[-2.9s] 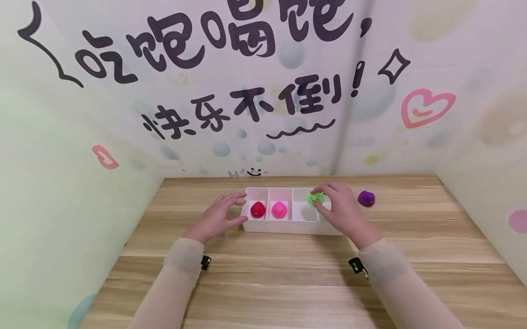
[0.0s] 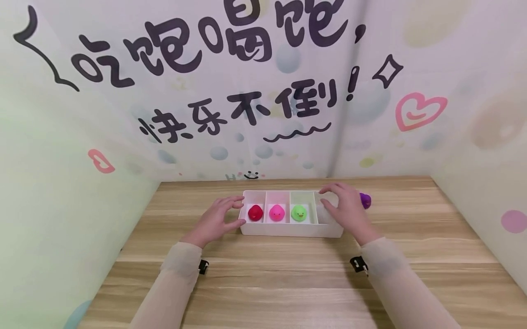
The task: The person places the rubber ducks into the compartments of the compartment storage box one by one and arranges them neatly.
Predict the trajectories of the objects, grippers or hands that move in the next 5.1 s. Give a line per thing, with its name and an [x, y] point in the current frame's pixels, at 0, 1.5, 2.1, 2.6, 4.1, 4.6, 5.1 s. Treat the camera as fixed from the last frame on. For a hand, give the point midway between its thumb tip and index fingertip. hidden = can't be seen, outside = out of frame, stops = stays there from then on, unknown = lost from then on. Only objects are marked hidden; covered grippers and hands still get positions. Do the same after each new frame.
right hand: [320, 196] [362, 200] [362, 201] [362, 202] [360, 200] [358, 198] [355, 196]

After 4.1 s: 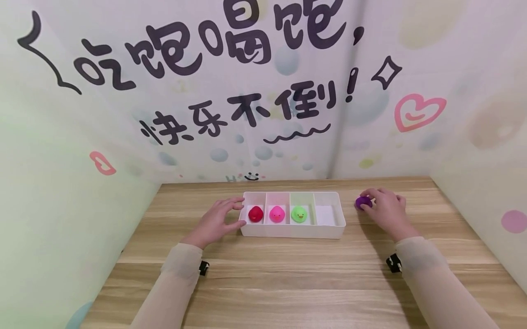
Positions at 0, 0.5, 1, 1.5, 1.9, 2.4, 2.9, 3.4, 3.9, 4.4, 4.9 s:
purple rubber duck: [363, 203] [362, 200] [359, 198] [357, 197] [355, 197] [351, 197] [345, 197] [339, 197] [334, 199] [331, 202] [329, 204]
right hand: [360, 201] [358, 199] [355, 197] [352, 196] [350, 196] [345, 196] [339, 196] [334, 197] [329, 199] [327, 201] [325, 204]

